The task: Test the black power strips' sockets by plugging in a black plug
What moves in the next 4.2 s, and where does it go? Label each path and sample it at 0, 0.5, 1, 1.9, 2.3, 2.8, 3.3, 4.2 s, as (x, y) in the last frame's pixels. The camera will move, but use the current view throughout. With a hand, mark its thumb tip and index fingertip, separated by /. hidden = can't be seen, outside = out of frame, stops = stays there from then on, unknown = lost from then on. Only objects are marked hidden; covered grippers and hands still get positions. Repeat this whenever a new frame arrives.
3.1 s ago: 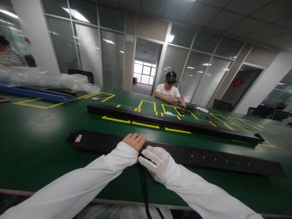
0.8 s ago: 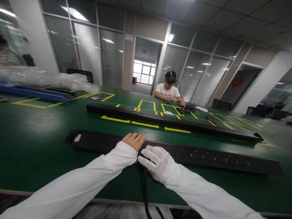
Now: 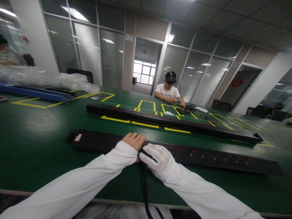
black plug with cable: (146, 153) (145, 151) (146, 149) (166, 148) (161, 151) (147, 146) (147, 148) (147, 151)
long black power strip: (170, 152) (170, 152) (169, 151) (167, 151) (166, 150) (159, 148) (160, 148) (159, 151)
left hand: (140, 150)/(143, 140) (142, 150)/(143, 140) (141, 150)/(143, 140) (154, 159)/(150, 138) (154, 157)/(150, 136) (141, 153)/(138, 136) (142, 153)/(137, 136) (142, 152)/(140, 136)
right hand: (146, 159)/(140, 155) (148, 155)/(140, 153) (146, 154)/(142, 149) (169, 147)/(166, 141) (167, 155)/(159, 147) (150, 150)/(144, 145) unknown

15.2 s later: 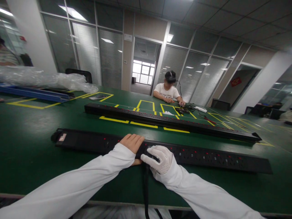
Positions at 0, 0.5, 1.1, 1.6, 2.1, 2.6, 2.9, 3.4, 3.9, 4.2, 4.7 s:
black plug with cable: (148, 153) (148, 153) (149, 152) (143, 152) stops
long black power strip: (160, 151) (159, 151) (160, 151) (154, 151) stops
left hand: (140, 157)/(144, 139) (140, 156)/(144, 139) (141, 156)/(145, 138) (137, 155)/(144, 138) (135, 155)/(142, 138) (137, 154)/(143, 139) (137, 154)/(143, 139) (137, 153)/(142, 138) (139, 151)/(143, 139) (141, 152)/(143, 139) (135, 150)/(138, 135)
right hand: (153, 161)/(143, 156) (153, 160)/(143, 155) (153, 156)/(143, 146) (150, 153)/(138, 147) (144, 152)/(138, 145) (142, 153)/(138, 145) (143, 153)/(139, 145) (142, 153)/(139, 145) (140, 153)/(139, 146) (141, 154)/(137, 147) (138, 154)/(139, 144)

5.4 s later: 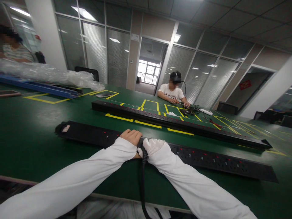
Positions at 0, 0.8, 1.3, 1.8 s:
left hand: (140, 139)/(141, 136) (137, 147)/(143, 136) (146, 137)/(145, 135) (145, 138)/(146, 136)

